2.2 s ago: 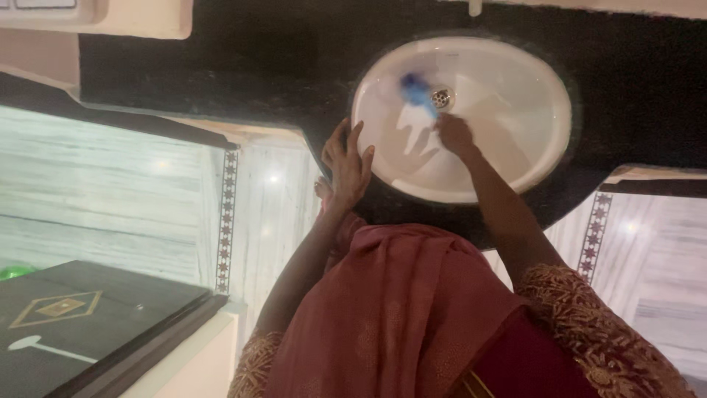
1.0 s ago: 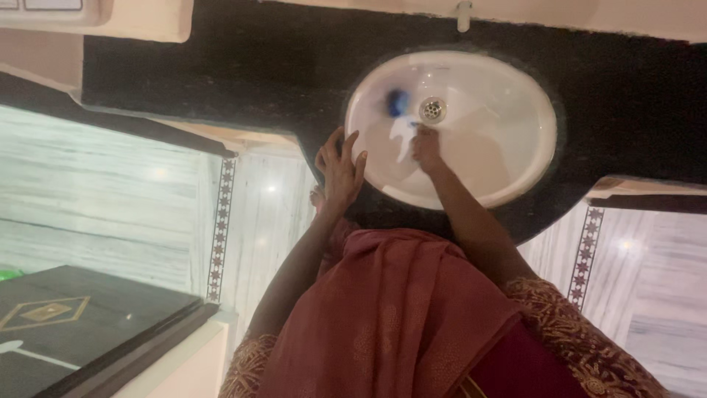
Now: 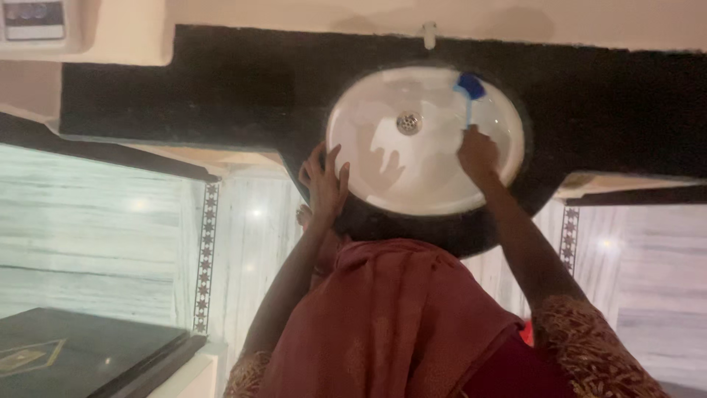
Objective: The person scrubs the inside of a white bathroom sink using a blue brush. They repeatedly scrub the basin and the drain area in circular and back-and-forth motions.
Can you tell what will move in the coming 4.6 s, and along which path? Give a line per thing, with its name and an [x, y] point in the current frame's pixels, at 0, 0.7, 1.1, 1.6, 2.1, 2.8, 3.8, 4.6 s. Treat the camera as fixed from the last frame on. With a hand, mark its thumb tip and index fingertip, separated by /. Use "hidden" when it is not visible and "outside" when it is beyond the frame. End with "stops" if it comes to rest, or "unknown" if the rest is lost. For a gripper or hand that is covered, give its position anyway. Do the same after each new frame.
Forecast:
blue scrub brush: [468, 97] [467, 176] [483, 186] [455, 194] [404, 153] [415, 164] [438, 158] [352, 155]
left hand: [346, 166]/[337, 148] [352, 175]/[344, 157] [353, 179]/[349, 158] [373, 185]/[371, 173] [398, 170]/[400, 168] [387, 160]/[393, 164] [415, 167]/[420, 170] [342, 157]/[336, 158]
right hand: [457, 133]/[461, 132] [489, 168]/[489, 167] [491, 173]/[493, 171] [464, 195]/[464, 192] [418, 188]/[419, 174] [465, 191]/[466, 188] [460, 195]/[460, 193] [466, 194]/[465, 191]

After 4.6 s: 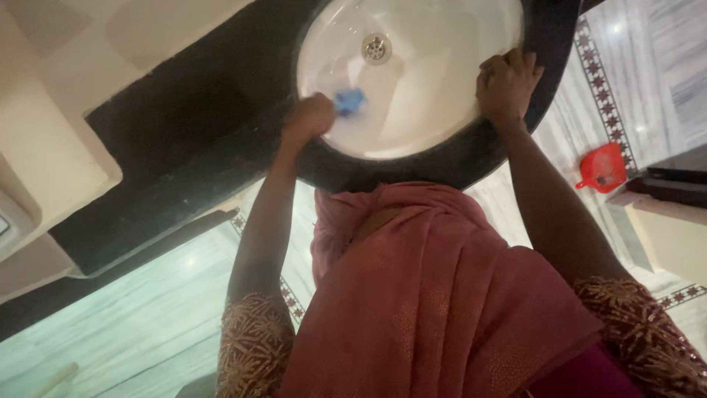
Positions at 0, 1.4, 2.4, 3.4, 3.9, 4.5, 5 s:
blue scrub brush: [345, 104] [397, 31] [393, 8] [376, 23] [335, 108] [316, 87] [329, 85]
left hand: [335, 112]/[330, 116] [379, 128]/[366, 108] [368, 119]/[345, 101] [344, 117]/[317, 103] [331, 118]/[297, 110] [338, 113]/[297, 104] [338, 113]/[301, 103]
right hand: [488, 73]/[486, 71] [396, 62]/[385, 65] [410, 40]/[401, 21] [392, 43]/[386, 31] [371, 104]/[351, 97] [358, 79]/[336, 70] [378, 83]/[352, 73]

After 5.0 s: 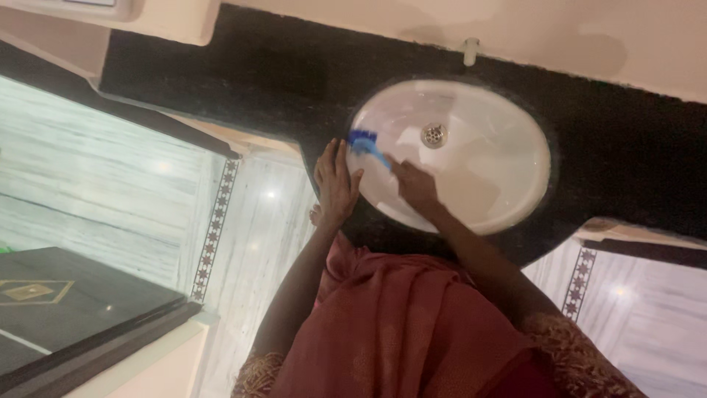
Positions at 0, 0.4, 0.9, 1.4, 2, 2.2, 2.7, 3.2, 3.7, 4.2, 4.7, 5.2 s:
blue scrub brush: [370, 147] [378, 141] [391, 182] [363, 157] [410, 133] [411, 139] [415, 133] [420, 137] [392, 151] [438, 188] [461, 192] [448, 152]
left hand: [362, 172]/[341, 145] [363, 171]/[343, 145] [362, 172]/[343, 146] [357, 172]/[339, 143] [370, 180]/[356, 152] [383, 187]/[370, 158] [389, 194]/[378, 165] [391, 197]/[381, 164] [388, 194]/[381, 162] [382, 190]/[376, 161] [388, 188]/[382, 160] [388, 188]/[381, 162]
right hand: [405, 173]/[392, 152] [408, 165]/[403, 154] [427, 184]/[416, 176] [390, 182]/[380, 169] [424, 150]/[417, 153] [425, 154]/[422, 147] [421, 153]/[420, 151] [421, 153]/[415, 146] [406, 166]/[403, 163] [438, 207]/[435, 192] [467, 210]/[468, 200] [459, 178]/[459, 166]

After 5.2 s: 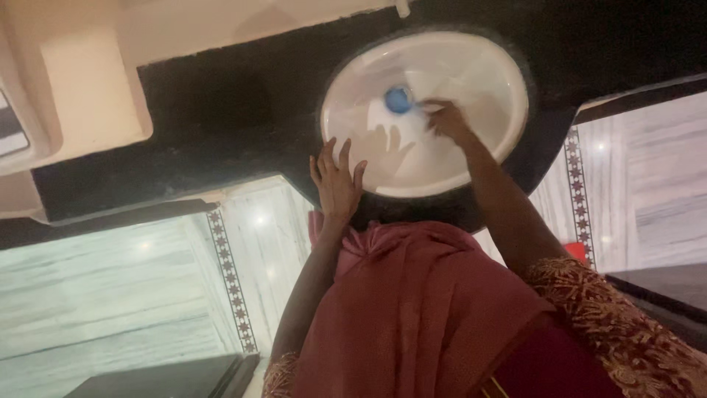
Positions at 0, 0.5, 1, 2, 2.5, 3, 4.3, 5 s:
blue scrub brush: [405, 102] [402, 138] [384, 165] [413, 131] [362, 90] [343, 62] [332, 85] [377, 77]
left hand: [364, 163]/[346, 141] [396, 183]/[380, 175] [379, 195]/[371, 176] [399, 133]/[402, 139] [350, 111]/[350, 103] [342, 99]/[339, 86] [334, 120]/[329, 107] [380, 151]/[374, 132]
right hand: [426, 121]/[421, 110] [432, 139]/[421, 129] [415, 174]/[405, 166] [439, 168]/[440, 161] [441, 170]/[439, 164] [444, 167]/[443, 162] [454, 167]/[451, 162] [387, 114]/[384, 111]

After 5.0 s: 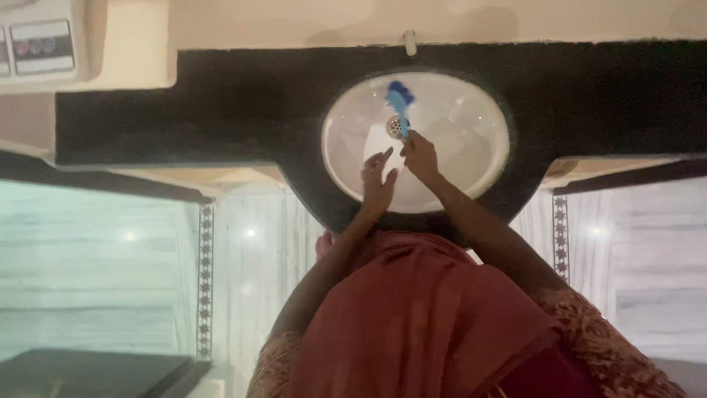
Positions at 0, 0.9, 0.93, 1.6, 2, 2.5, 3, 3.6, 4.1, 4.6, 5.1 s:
blue scrub brush: [400, 106] [437, 86] [433, 84] [422, 87] [433, 110] [400, 113] [416, 96] [380, 109] [405, 98] [412, 97] [422, 167]
left hand: [393, 172]/[390, 152] [369, 193]/[374, 180] [369, 193]/[374, 180] [373, 194]/[375, 180] [377, 192]/[381, 178] [375, 194]/[377, 182] [373, 193]/[376, 181] [371, 196]/[374, 186] [372, 180]/[373, 167] stops
right hand: [404, 140]/[401, 138] [465, 107]/[455, 100] [464, 105]/[455, 100] [458, 108]/[451, 102] [446, 116]/[445, 120] [426, 119]/[424, 119] [455, 107]/[451, 106] [414, 118]/[409, 116] [441, 110]/[434, 109] [448, 114]/[443, 115] [444, 166]/[437, 163]

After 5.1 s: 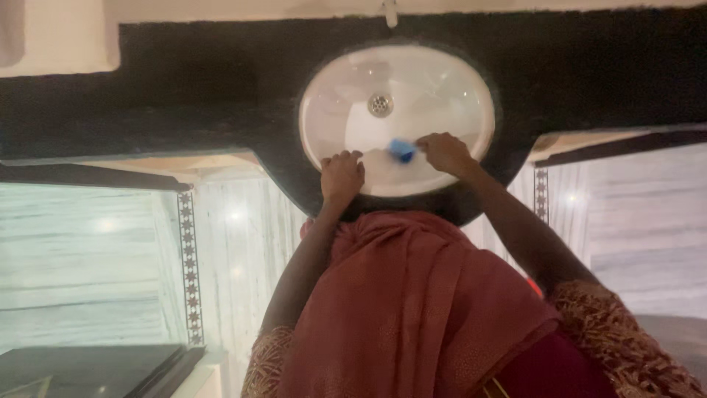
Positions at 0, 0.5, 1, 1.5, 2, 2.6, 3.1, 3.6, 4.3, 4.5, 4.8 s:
blue scrub brush: [407, 149] [430, 166] [366, 154] [394, 159] [368, 104] [371, 109] [413, 91] [331, 136] [362, 70] [348, 78] [325, 107]
left hand: [360, 164]/[358, 156] [358, 162]/[357, 154] [376, 163]/[370, 171] [371, 162]/[374, 168] [359, 109]/[360, 105] [373, 124]/[374, 127] [356, 151]/[358, 137] [334, 152]/[315, 133] [336, 151]/[307, 131] stops
right hand: [429, 148]/[421, 145] [462, 156]/[455, 153] [394, 162]/[388, 152] [429, 142]/[425, 131] [435, 150]/[430, 145] [430, 141]/[429, 135] [424, 119]/[429, 104] [373, 152]/[363, 135] [379, 112]/[370, 84] [366, 116]/[358, 89] [358, 128]/[346, 106]

